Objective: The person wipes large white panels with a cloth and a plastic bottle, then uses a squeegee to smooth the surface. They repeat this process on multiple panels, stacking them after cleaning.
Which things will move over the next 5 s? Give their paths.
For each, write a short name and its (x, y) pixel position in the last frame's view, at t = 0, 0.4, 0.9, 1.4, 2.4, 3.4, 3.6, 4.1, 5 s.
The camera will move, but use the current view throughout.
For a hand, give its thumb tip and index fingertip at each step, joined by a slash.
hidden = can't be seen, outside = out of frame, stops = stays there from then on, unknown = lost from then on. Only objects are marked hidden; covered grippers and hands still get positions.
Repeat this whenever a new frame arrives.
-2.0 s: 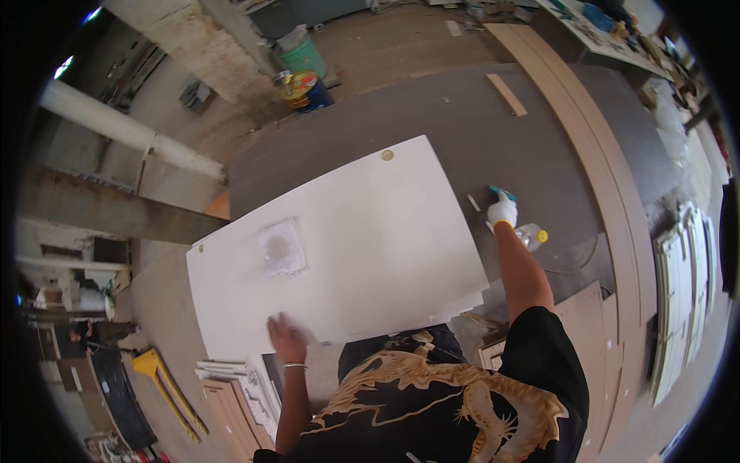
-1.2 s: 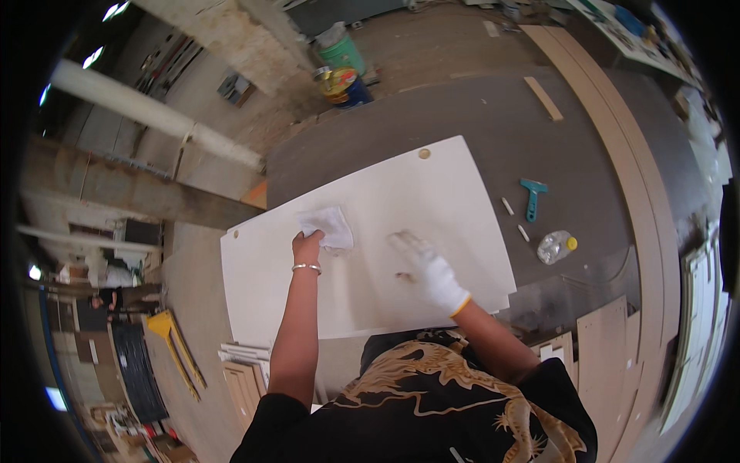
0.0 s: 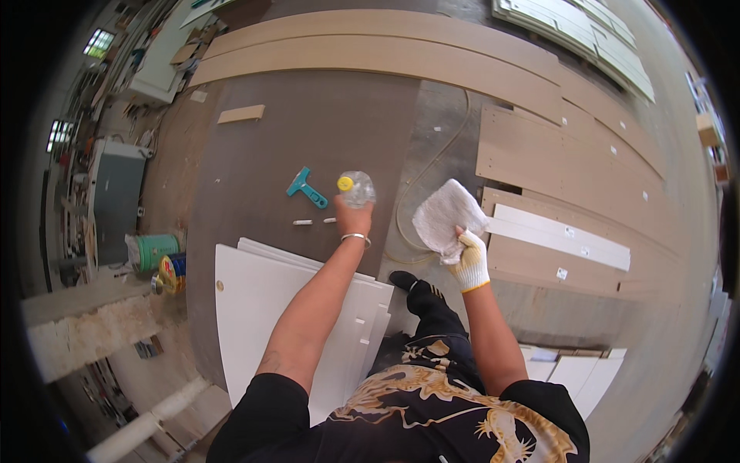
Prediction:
white cleaning cloth: (449, 218) (438, 207) (422, 204) (409, 208) (353, 269) (237, 333) (237, 374) (236, 361) (246, 435)
clear plastic bottle with yellow cap: (356, 190) (372, 179) (356, 168) (360, 183) (344, 200) stops
large white panel with two hinge holes: (283, 330) (283, 330) (283, 330) (283, 330) (283, 330) (283, 330) (283, 330) (283, 330) (304, 380)
left hand: (370, 200)/(347, 194) (369, 193)/(365, 175) (370, 185)/(377, 173) (355, 194)/(348, 170) (293, 405)/(275, 398) (303, 409)/(284, 403) (304, 407)/(285, 400) (306, 393)/(286, 387) (330, 431)/(311, 428)
right hand: (455, 230)/(457, 213) (462, 206)/(449, 195) (445, 202)/(429, 192) (442, 205)/(420, 197) (352, 301)/(341, 281) (243, 333)/(239, 321) (243, 384)/(238, 379) (247, 378)/(237, 373) (269, 445)/(270, 441)

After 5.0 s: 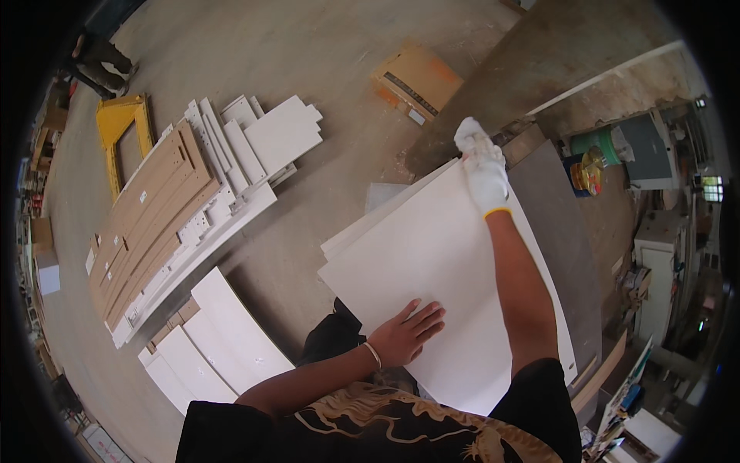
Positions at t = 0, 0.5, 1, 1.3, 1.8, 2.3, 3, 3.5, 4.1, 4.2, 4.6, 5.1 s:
white cleaning cloth: (473, 138) (387, 206) (344, 237) (381, 208) (331, 254) (378, 319) (344, 278) (468, 414) (397, 340) (335, 276) (457, 390) (464, 404)
large white panel with two hinge holes: (451, 284) (469, 284) (477, 283) (475, 276) (481, 273) (467, 294) (444, 276) (442, 274) (447, 283) stops
left hand: (420, 345)/(439, 323) (426, 345)/(444, 322) (432, 336)/(448, 315) (432, 335)/(446, 314) (417, 378)/(428, 363) (326, 255)/(330, 236) (349, 202)/(333, 194) (342, 203)/(332, 186) (449, 287)/(477, 276) (450, 287)/(479, 275) (446, 287)/(474, 269) (440, 283)/(471, 273)
right hand: (439, 172)/(434, 166) (362, 246)/(363, 220) (364, 239)/(355, 218) (384, 229)/(378, 218) (341, 291)/(331, 274) (366, 343)/(365, 324) (325, 307)/(337, 287) (445, 410)/(459, 403) (362, 344)/(376, 333) (315, 303)/(328, 288) (432, 384)/(446, 376) (447, 402)/(460, 398)

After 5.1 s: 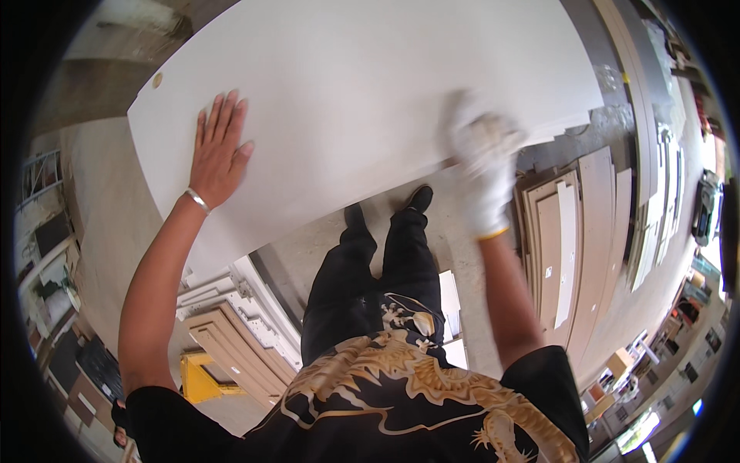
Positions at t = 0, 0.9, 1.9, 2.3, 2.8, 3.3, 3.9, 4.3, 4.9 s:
white cleaning cloth: (483, 127) (412, 149) (563, 112) (605, 132) (638, 137) (604, 64) (618, 79) stops
large white panel with two hinge holes: (358, 98) (358, 98) (358, 98) (358, 98) (358, 98) (358, 98) (352, 63) (352, 80) (328, 7)
left hand: (247, 142)/(241, 100) (366, 90)/(369, 49) (366, 102)/(370, 56) (368, 106)/(370, 62) (424, 215)/(407, 173) (410, 208)/(388, 172) (322, 175)/(300, 150) (357, 216)/(336, 193) unknown
right hand: (462, 153)/(464, 130) (430, 161)/(427, 138) (540, 126)/(538, 111) (617, 145)/(609, 136) (651, 148)/(645, 136) (596, 76)/(599, 58) (573, 76)/(566, 60) (603, 104)/(594, 79) unknown

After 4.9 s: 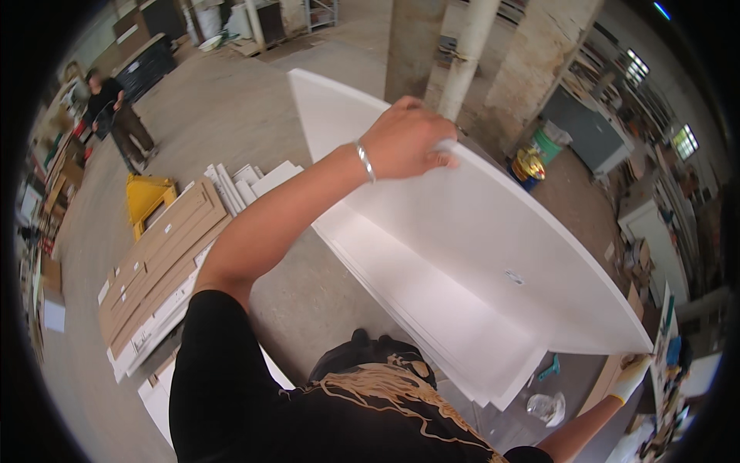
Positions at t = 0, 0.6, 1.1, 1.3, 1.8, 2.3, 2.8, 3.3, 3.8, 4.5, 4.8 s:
large white panel with two hinge holes: (474, 237) (447, 213) (328, 270) (311, 359) (247, 386) (262, 394) (249, 383) (249, 383) (242, 379) stops
left hand: (444, 157)/(445, 145) (296, 119)/(308, 129) (219, 259)/(230, 256) (212, 365)/(217, 359) outside outside (331, 458)/(336, 455) (327, 435)/(332, 442) (313, 400)/(321, 397) (275, 410)/(280, 410) (255, 369)/(256, 372)
right hand: (648, 356)/(639, 340) (573, 278)/(567, 277) (505, 215)/(504, 214) (475, 193)/(475, 193) (298, 164)/(300, 170) (226, 263)/(236, 253) (216, 279)/(221, 273) (234, 289)/(228, 279) (288, 363)/(290, 361) (337, 355)/(335, 352) (363, 373)/(359, 365)

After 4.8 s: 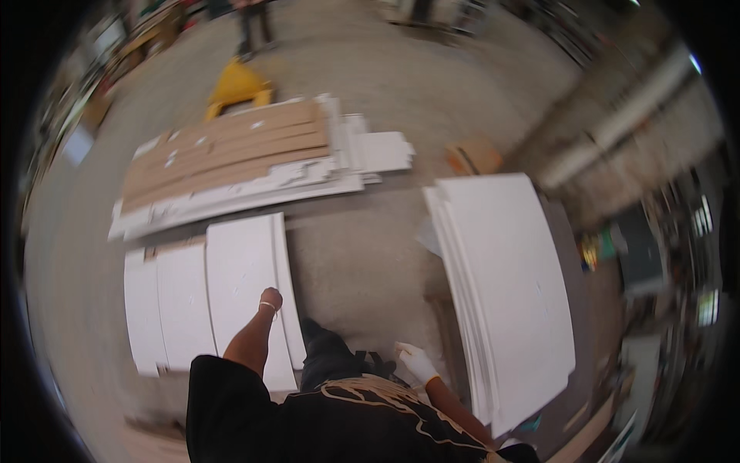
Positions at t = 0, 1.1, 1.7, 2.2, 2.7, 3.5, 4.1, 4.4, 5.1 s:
white cleaning cloth: hidden (520, 456) (520, 456) (522, 458) (511, 454) (541, 364) (531, 379) (519, 372) (524, 361)
clear plastic bottle with yellow cap: hidden (515, 448) (515, 448) (518, 450) (507, 450) (537, 355) (551, 315) (552, 333) (567, 327)
large white panel with a label: (509, 295) (509, 295) (492, 309) (490, 302) stops
left hand: (277, 299)/(275, 301) (463, 344)/(479, 348) (452, 344)/(465, 353) (431, 341)/(453, 338) (449, 346)/(466, 339) (523, 360)/(535, 345) (537, 318)/(548, 303) (535, 327)/(548, 323) (548, 318)/(556, 324)
right hand: (402, 352)/(397, 344) (468, 425)/(470, 422) (486, 414)/(482, 412) (506, 461)/outside (514, 460)/(519, 458) (553, 371)/(557, 366) (531, 394)/(532, 391) (514, 388)/(516, 385) (535, 381)/(533, 365)

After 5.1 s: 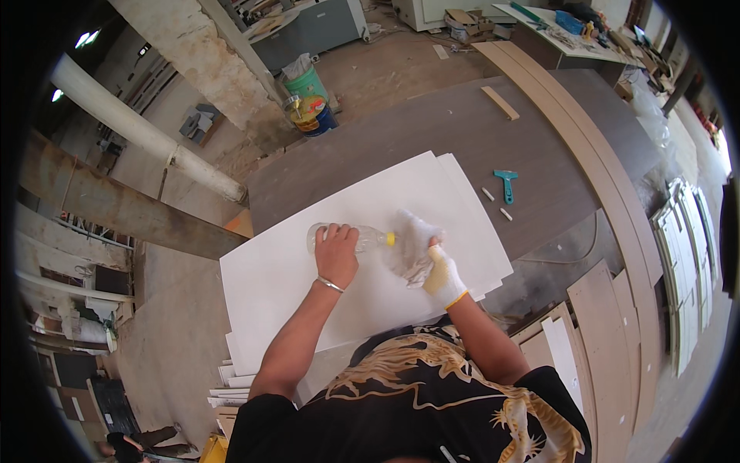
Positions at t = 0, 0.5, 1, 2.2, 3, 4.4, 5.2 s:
white cleaning cloth: (414, 245) (398, 265) (394, 303) (433, 164) (354, 193) (238, 266) (242, 269)
clear plastic bottle with yellow cap: (349, 240) (282, 276) (268, 288) stops
large white panel with a label: (358, 255) (358, 255) (358, 255) (358, 255) (358, 255) (348, 295) (352, 276)
left hand: (349, 248)/(355, 236) (292, 285)/(273, 276) (294, 323)/(273, 317) (321, 328)/(294, 323) (332, 324)/(303, 320) (312, 334)/(292, 325) (306, 327)/(291, 318)
right hand: (437, 238)/(420, 232) (434, 262)/(415, 256) (404, 315)/(400, 300) (420, 170)/(418, 159) (351, 212)/(340, 198) (246, 288)/(240, 286) (246, 285)/(238, 282)

